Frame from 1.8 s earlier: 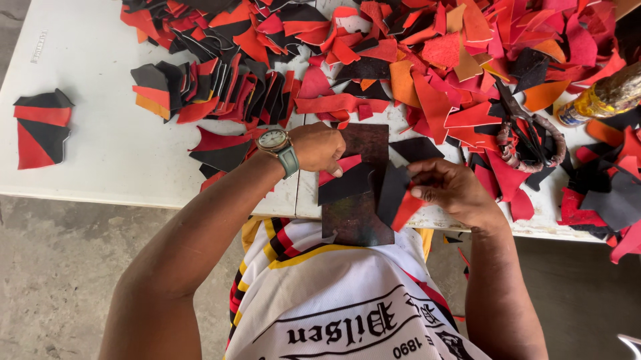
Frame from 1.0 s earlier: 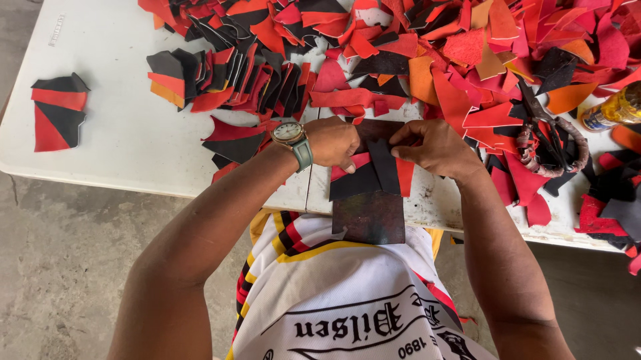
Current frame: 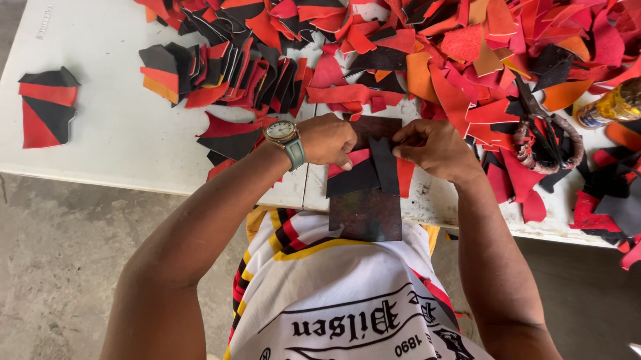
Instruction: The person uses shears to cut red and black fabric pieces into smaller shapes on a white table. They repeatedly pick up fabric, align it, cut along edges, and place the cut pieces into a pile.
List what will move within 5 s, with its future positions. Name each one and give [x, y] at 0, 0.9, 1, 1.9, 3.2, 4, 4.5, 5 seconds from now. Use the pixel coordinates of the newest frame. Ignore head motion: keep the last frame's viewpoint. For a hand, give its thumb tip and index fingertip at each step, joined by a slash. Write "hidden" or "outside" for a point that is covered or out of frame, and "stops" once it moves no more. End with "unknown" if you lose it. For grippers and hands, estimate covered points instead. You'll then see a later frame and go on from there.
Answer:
pink and black fabric piece: [353, 174] [354, 172] [352, 174] [349, 174] [349, 176] [348, 170] [353, 170] [362, 155]
orange-red and black fabric piece: [394, 168] [400, 158] [398, 160] [393, 168] [420, 187] [392, 173] stops
left hand: [347, 169]/[335, 155] [350, 166]/[340, 151] [351, 166]/[341, 151] [345, 168]/[333, 154] [368, 153]/[367, 147] [330, 161]/[321, 154] [347, 168]/[336, 149] [356, 152]/[339, 137]
right hand: [397, 152]/[400, 143] [418, 163]/[422, 142] [414, 163]/[418, 149] [408, 182]/[423, 171] [442, 175]/[433, 159] [391, 149]/[390, 139] stops

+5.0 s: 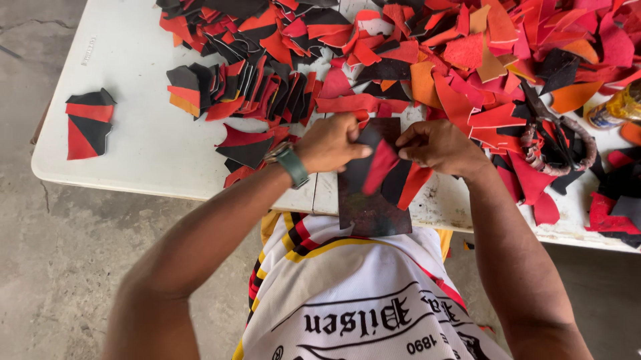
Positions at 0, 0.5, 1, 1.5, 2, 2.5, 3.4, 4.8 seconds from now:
pink and black fabric piece: [372, 162] [339, 199] [358, 170] [360, 175] [362, 174] [356, 176] [357, 178] [411, 131]
orange-red and black fabric piece: [407, 181] [407, 178] [401, 171] [401, 175] [404, 174] [399, 170] [399, 178] [399, 178]
shears with wrapped handles: [547, 126] [547, 126] [547, 126] [547, 126] [547, 126] [547, 126] [545, 118] [446, 204]
left hand: [365, 159]/[349, 146] [346, 180]/[344, 179] [354, 160]/[351, 150] [356, 165]/[358, 154] [358, 165]/[359, 153] [351, 167]/[351, 155] [355, 170]/[349, 156] [411, 146]/[409, 113]
right hand: [402, 156]/[401, 149] [407, 157]/[403, 148] [394, 148]/[391, 136] [393, 152]/[392, 139] [529, 142]/[534, 138] [411, 166]/[417, 153] [555, 144]/[563, 133] [417, 215]/[427, 211]

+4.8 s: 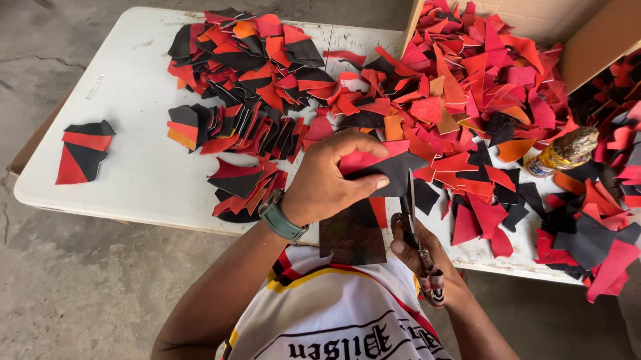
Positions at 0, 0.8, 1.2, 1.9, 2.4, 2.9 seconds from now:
pink and black fabric piece: [383, 166] [394, 172] [389, 175] [355, 208] [334, 209] [332, 210]
shears with wrapped handles: [415, 232] [421, 236] [415, 236] [458, 207] [462, 211] [462, 211]
left hand: [383, 180]/[381, 153] [393, 185]/[392, 157] [393, 190]/[394, 164] [359, 201]/[368, 187] [333, 202]/[330, 190] [332, 185]/[326, 163]
right hand: [391, 245]/[400, 243] [399, 243]/[402, 250] [396, 241]/[404, 246] [455, 225]/[469, 226] [379, 202]/[390, 179] [389, 198]/[396, 177]

